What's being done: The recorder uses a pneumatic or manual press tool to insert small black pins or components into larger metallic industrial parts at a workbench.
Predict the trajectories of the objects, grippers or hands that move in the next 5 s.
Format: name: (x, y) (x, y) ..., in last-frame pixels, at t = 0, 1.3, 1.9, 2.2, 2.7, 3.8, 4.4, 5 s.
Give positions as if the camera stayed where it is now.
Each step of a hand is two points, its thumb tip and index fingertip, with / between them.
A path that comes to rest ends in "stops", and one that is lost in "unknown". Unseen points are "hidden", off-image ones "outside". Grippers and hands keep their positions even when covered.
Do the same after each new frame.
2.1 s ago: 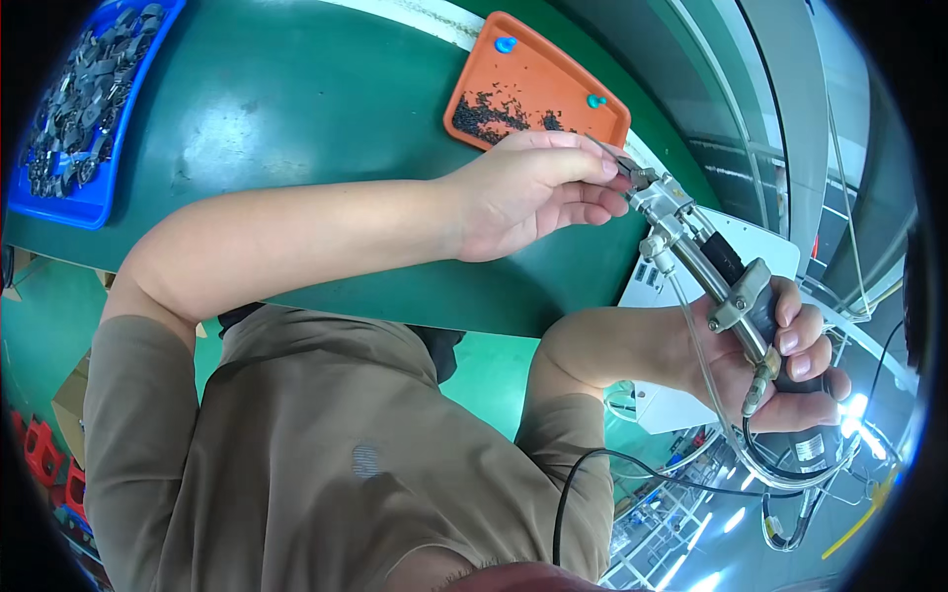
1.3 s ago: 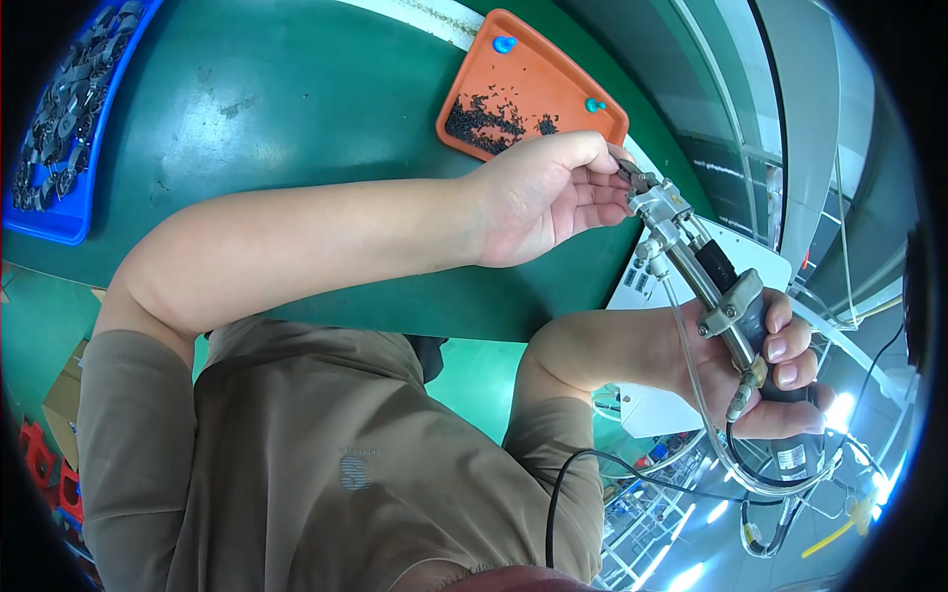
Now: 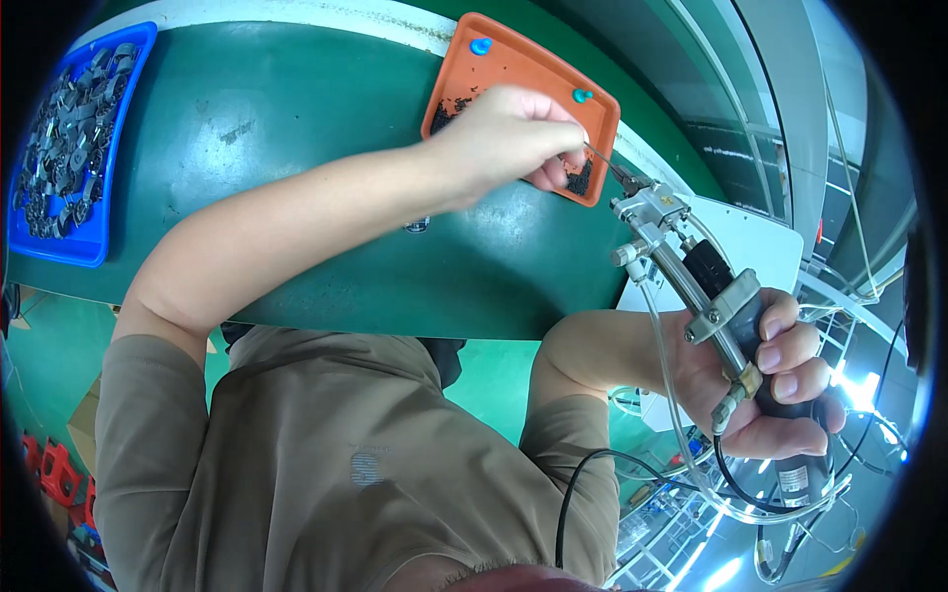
pneumatic screwdriver press tool: (732, 311) (636, 282) (575, 278) (568, 267) (646, 319) (561, 296) (557, 292) (640, 320)
small metal caster part: (416, 223) (415, 200) (415, 204) (417, 203) (418, 204) hidden (421, 205) (426, 206)
left hand: (577, 134)/(585, 144) (394, 216)/(398, 204) (393, 220)/(401, 203) stops
right hand: (809, 462)/(827, 421) (733, 397)/(765, 312) (665, 385)/(690, 298) (649, 364)/(673, 286) (724, 428)/(752, 354) (633, 423)/(659, 341) (631, 423)/(651, 342) (503, 337)/(593, 292)

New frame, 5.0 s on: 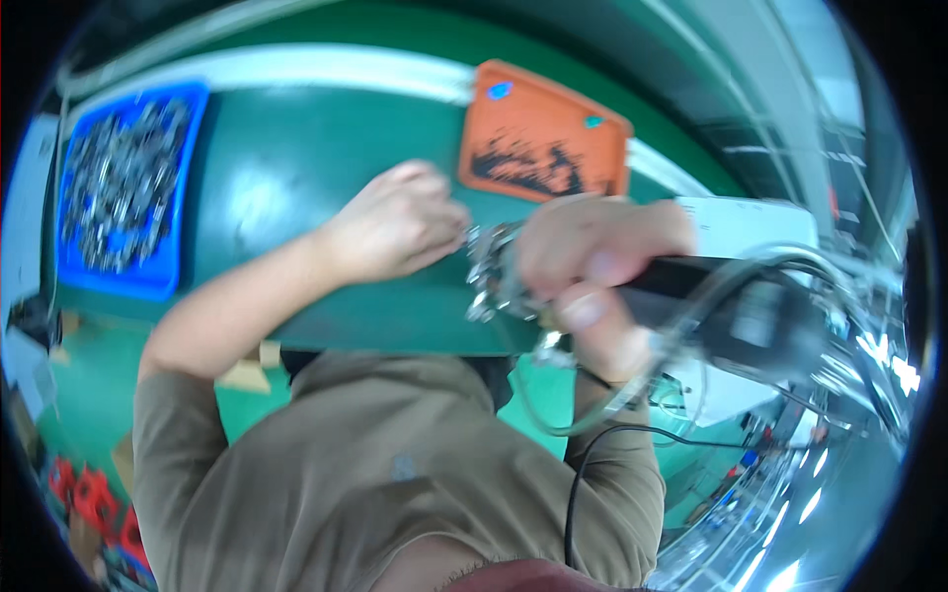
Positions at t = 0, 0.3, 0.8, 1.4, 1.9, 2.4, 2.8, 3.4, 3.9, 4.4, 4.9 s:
pneumatic screwdriver press tool: (637, 289) (785, 313) (710, 216) (783, 282) (746, 292) (728, 283) (727, 290) (706, 269) (698, 268) (708, 285) (698, 281)
blue plastic tray: (129, 189) (129, 189) (129, 189) (129, 189) (129, 189) (129, 189) (93, 322) (132, 467) (203, 378) (218, 317) (186, 395)
pile of grey metal parts: (123, 185) (123, 185) (123, 185) (123, 185) (123, 185) (123, 185) (115, 251) (129, 445) (195, 383) (179, 335) (179, 335)
small metal caster part: (468, 237) (453, 225) hidden hidden hidden hidden hidden hidden hidden hidden hidden
left hand: (444, 251)/(446, 240) (434, 239)/(440, 231) (411, 229)/(420, 215) (130, 195)/(116, 183) (134, 195)/(124, 174) (124, 272)/(101, 281) (127, 326)/(110, 301) (152, 472)/(131, 458) (217, 405)/(205, 393) (229, 341)/(236, 334) (212, 421)/(197, 418)
right hand: (541, 316)/(599, 273) (747, 329)/(771, 297) (653, 250)/(684, 205) (733, 296)/(732, 248) (742, 302)/(755, 252) (738, 291)/(747, 240) (737, 293)/(747, 245) (755, 260)/(757, 224) (758, 252)/(756, 231) (759, 282)/(765, 248) (747, 283)/(757, 241)

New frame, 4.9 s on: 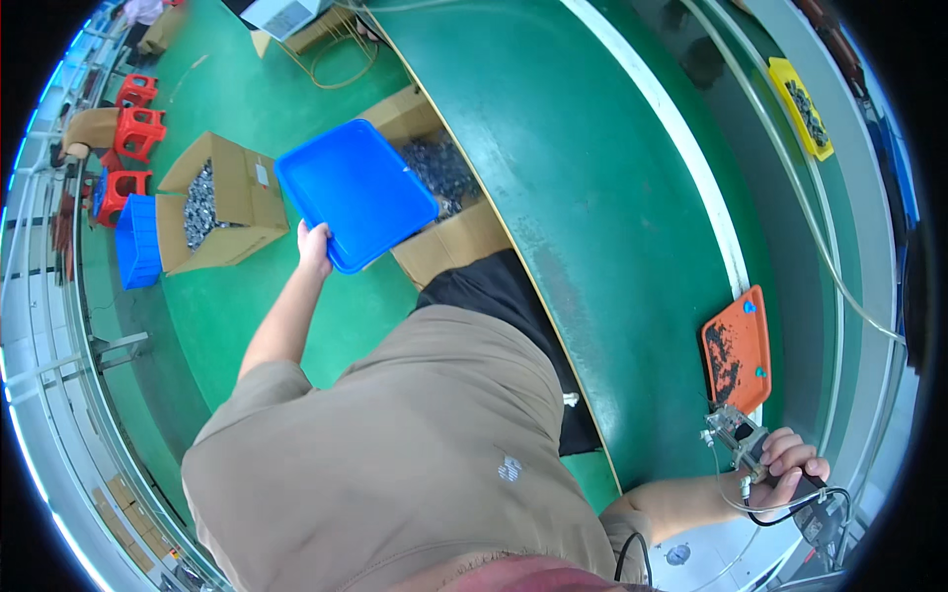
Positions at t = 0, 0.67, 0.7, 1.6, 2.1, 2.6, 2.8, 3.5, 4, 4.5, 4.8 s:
pneumatic screwdriver press tool: (773, 466) (785, 478) (786, 479) (783, 470) (791, 464) (797, 439) (787, 437) (779, 423) (773, 420) (764, 416) (765, 411)
blue plastic tray: (355, 194) (545, 150) (552, 149) (570, 96) stops
small metal caster part: hidden hidden hidden outside (645, 45) (739, 213) (684, 350) (682, 358) stops
left hand: (328, 230)/(319, 213) (465, 169)/(479, 152) (471, 168)/(485, 152) (606, 18)/outside outside (704, 203)/(724, 196) (661, 352)/(687, 347) (655, 355)/(661, 349) stops
right hand: (794, 480)/(810, 462) (782, 470)/(800, 461) (782, 471)/(800, 462) (766, 466)/(795, 462) (767, 455)/(796, 450) (795, 463)/(821, 452) (794, 475)/(819, 451) (774, 451)/(798, 431) (774, 465)/(793, 433) (766, 458)/(792, 430) (769, 450)/(792, 424)

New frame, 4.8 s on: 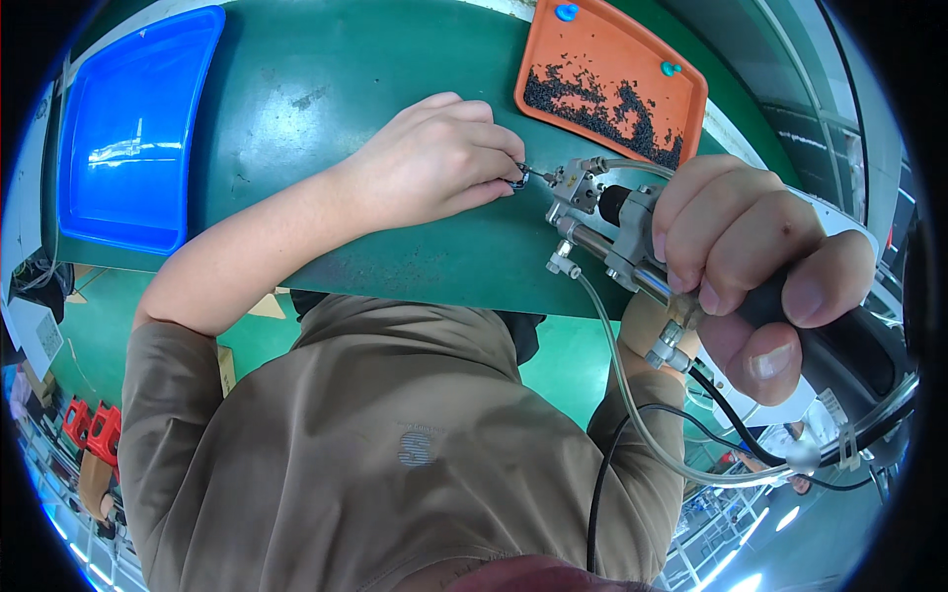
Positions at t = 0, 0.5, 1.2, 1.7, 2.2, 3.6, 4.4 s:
pneumatic screwdriver press tool: (718, 269) (775, 315) (810, 297) (717, 299) (707, 283) (803, 426) (808, 386)
small metal caster part: (517, 176) (517, 175) (531, 173) (518, 174) (522, 174) (410, 53) (153, 108)
left hand: (496, 188)/(502, 175) (494, 189)/(488, 178) (501, 185)/(516, 173) (490, 187)/(504, 174) (491, 186)/(505, 173) (368, 97)/(381, 77) unknown
right hand: (760, 373)/(808, 309) (658, 284)/(725, 276) (849, 353)/(868, 284) (769, 436)/(807, 345) (762, 440)/(802, 340) (802, 484)/(848, 409) (759, 450)/(829, 341)

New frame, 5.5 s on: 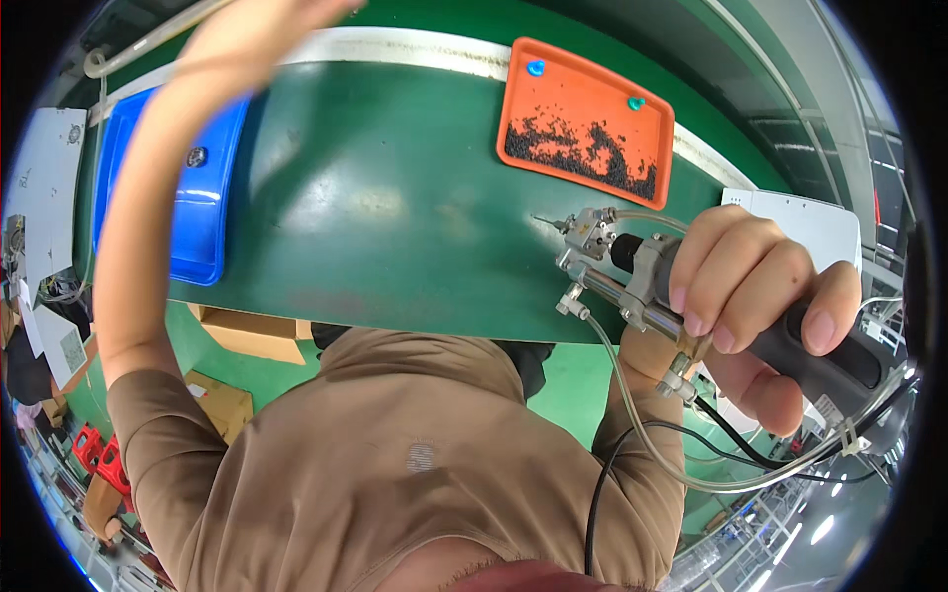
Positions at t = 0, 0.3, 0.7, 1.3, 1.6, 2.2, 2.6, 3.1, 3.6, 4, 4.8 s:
pneumatic screwdriver press tool: (726, 303) (700, 302) (682, 275) (646, 246) (642, 253) (646, 265) (683, 272) (655, 269) (622, 270) (619, 263) (742, 355)
small metal caster part: hidden hidden (503, 218) (504, 219) (506, 220) (521, 228) (495, 211) (511, 219) (510, 218) (509, 217) (484, 161)
left hand: (347, 6)/outside (503, 224)/(494, 201) (484, 239)/(490, 217) (486, 233)/(494, 221) (487, 235)/(495, 222) (502, 245)/(497, 232) (474, 227)/(490, 216) (490, 234)/(499, 223) unknown
right hand: (773, 440)/(814, 334) (755, 426)/(787, 340) (700, 347)/(740, 268) (702, 341)/(728, 251) (699, 348)/(723, 261) (642, 297)/(683, 246) (765, 369)/(781, 280) (746, 371)/(742, 279) (696, 389)/(699, 284) (691, 381)/(692, 276) (765, 433)/(793, 357)

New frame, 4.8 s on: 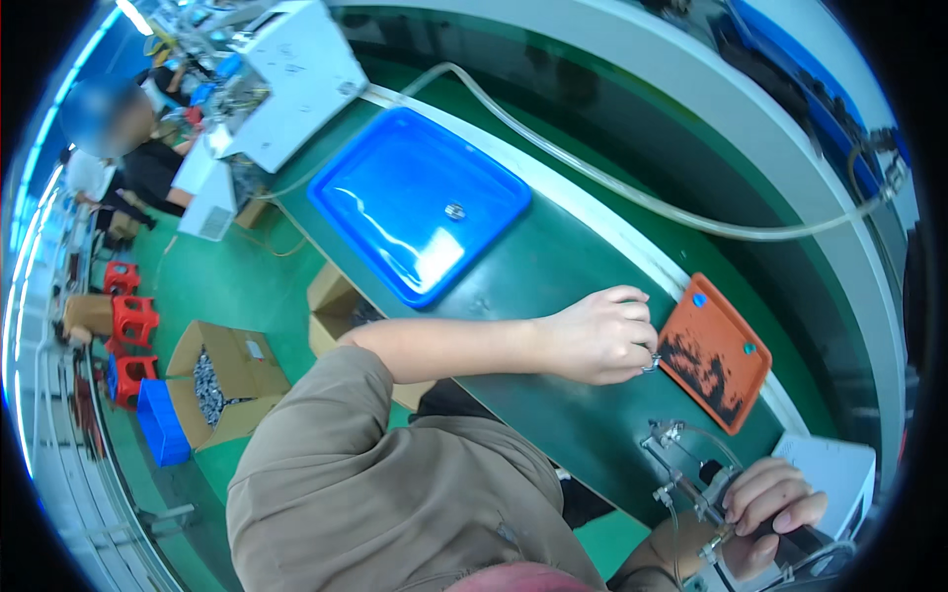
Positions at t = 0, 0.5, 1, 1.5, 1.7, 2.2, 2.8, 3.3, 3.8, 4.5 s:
pneumatic screwdriver press tool: (752, 511) (732, 504) (751, 510) (756, 512) (758, 506) (757, 494) (744, 493) (736, 509) (734, 503) (748, 497)
small metal caster part: (650, 361) (457, 212) (499, 200) (509, 197) (503, 200) (503, 200) (503, 200) hidden hidden hidden
left hand: (635, 368)/(640, 363) (473, 219)/(471, 207) (491, 215)/(507, 201) (511, 190)/(512, 178) (543, 160)/(540, 133) (557, 171)/(545, 113) (573, 154)/(545, 103) (584, 158)/(554, 106) (588, 160)/(559, 111) (596, 166)/(569, 117)
right hand: (752, 560)/(782, 519) (742, 540)/(783, 496) (747, 519)/(772, 492) (737, 523)/(767, 491) (730, 522)/(763, 489) (725, 516)/(762, 481) (733, 514)/(770, 473) (726, 518)/(767, 481) (725, 517)/(758, 484) outside/(851, 464)

